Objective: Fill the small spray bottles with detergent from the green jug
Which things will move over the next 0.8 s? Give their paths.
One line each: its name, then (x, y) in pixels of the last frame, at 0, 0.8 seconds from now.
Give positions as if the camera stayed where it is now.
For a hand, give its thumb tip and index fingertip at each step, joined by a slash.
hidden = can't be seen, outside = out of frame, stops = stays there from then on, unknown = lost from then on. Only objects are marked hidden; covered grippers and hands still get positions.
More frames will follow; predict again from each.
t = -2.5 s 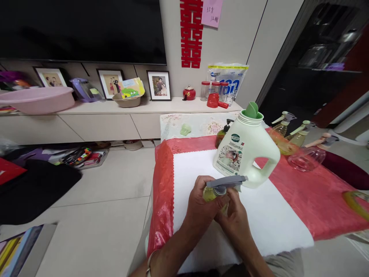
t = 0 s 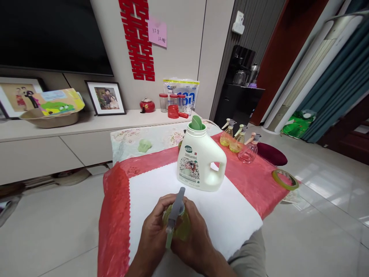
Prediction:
yellow spray bottle with grey trigger head: (177, 221) (203, 218)
right hand: (170, 232)/(171, 203) (196, 231)/(204, 194)

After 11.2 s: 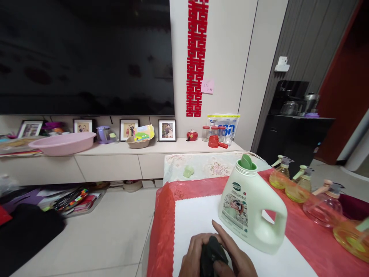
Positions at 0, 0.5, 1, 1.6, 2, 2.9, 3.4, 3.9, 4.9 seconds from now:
black pump head with tube: hidden hidden (215, 246) (214, 239) (215, 239) (215, 248) (170, 182) (187, 201) (196, 205)

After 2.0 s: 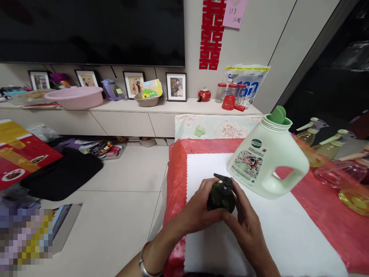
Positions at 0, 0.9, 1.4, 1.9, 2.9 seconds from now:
black pump head with tube: (225, 184) (228, 189) (185, 128) (198, 154) (209, 157)
left hand: (227, 213)/(223, 184) (234, 199)/(233, 177) (197, 133)/(188, 121) (205, 151)/(199, 154) (224, 209)/(221, 178)
right hand: (223, 208)/(232, 182) (212, 208)/(223, 185) stops

